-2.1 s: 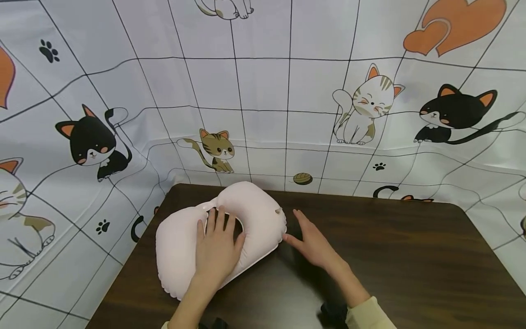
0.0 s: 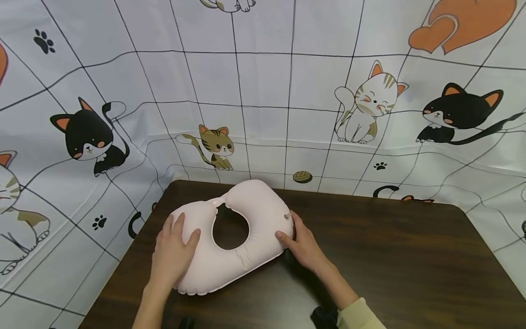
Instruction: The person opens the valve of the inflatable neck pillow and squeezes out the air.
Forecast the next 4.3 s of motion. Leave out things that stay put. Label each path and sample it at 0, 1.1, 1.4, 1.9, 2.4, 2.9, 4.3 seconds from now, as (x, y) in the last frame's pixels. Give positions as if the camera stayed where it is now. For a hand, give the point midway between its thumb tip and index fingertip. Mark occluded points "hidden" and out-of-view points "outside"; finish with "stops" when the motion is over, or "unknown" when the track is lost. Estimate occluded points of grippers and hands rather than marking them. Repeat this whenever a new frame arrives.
pink inflatable neck pillow: (235, 251) (250, 253) (254, 254) (264, 256) (275, 256) (280, 256) (294, 260)
left hand: (187, 222) (206, 217) (211, 216) (225, 215) unknown
right hand: (281, 221) (298, 232) (302, 235) (315, 241) (328, 243) (331, 241) (352, 248)

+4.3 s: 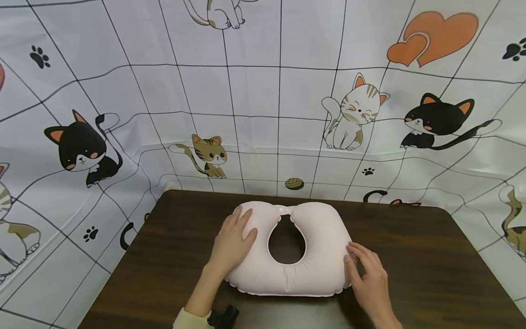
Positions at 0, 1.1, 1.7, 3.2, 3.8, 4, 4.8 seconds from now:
left hand: (251, 218) (252, 218) (253, 219) (265, 205) (266, 211) stops
right hand: (343, 251) (350, 250) (349, 248) (311, 206) (306, 212) stops

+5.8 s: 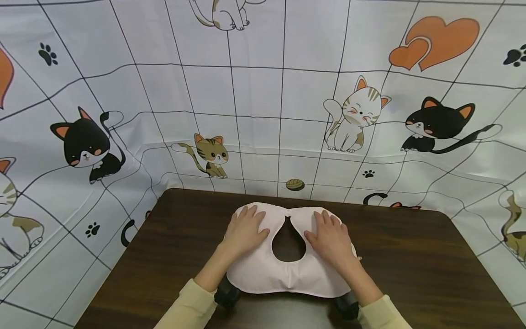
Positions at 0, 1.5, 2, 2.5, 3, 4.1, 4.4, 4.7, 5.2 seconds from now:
left hand: (263, 220) (258, 226) (259, 229) (259, 229) (258, 230) (255, 240) (254, 239) (251, 237) (257, 240)
right hand: (308, 222) (313, 230) (312, 231) (312, 231) (314, 232) (313, 240) stops

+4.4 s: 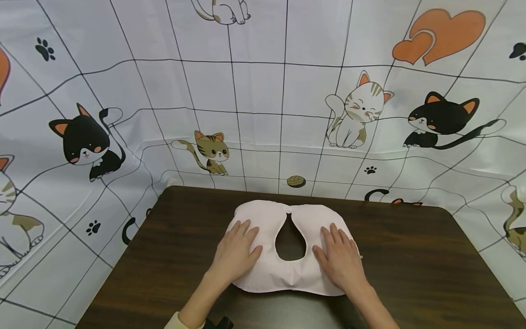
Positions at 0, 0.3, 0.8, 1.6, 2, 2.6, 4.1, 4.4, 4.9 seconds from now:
left hand: (256, 237) (253, 234) (259, 237) (257, 244) (257, 243) (257, 245) (253, 256) (256, 259) (260, 267)
right hand: (315, 237) (318, 236) (318, 240) (318, 246) (317, 246) (320, 249) (319, 261) (321, 260) (316, 264)

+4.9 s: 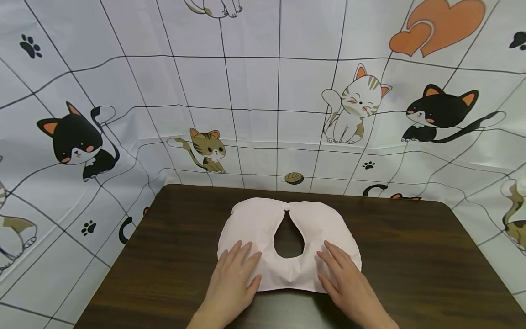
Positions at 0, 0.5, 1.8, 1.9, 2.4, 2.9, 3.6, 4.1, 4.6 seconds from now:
left hand: (257, 265) (258, 270) (276, 274) (277, 275) (277, 277) (279, 259) (270, 202) stops
right hand: (313, 261) (315, 270) (302, 268) (301, 273) (299, 275) (296, 262) (310, 206) (302, 207) (300, 212)

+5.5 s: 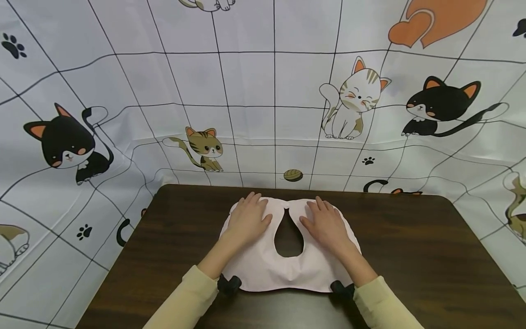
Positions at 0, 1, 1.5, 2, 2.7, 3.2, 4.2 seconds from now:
left hand: (266, 207) (266, 219) unknown
right hand: (302, 211) (303, 221) (304, 221) (306, 225) (307, 228) (306, 229) (309, 232)

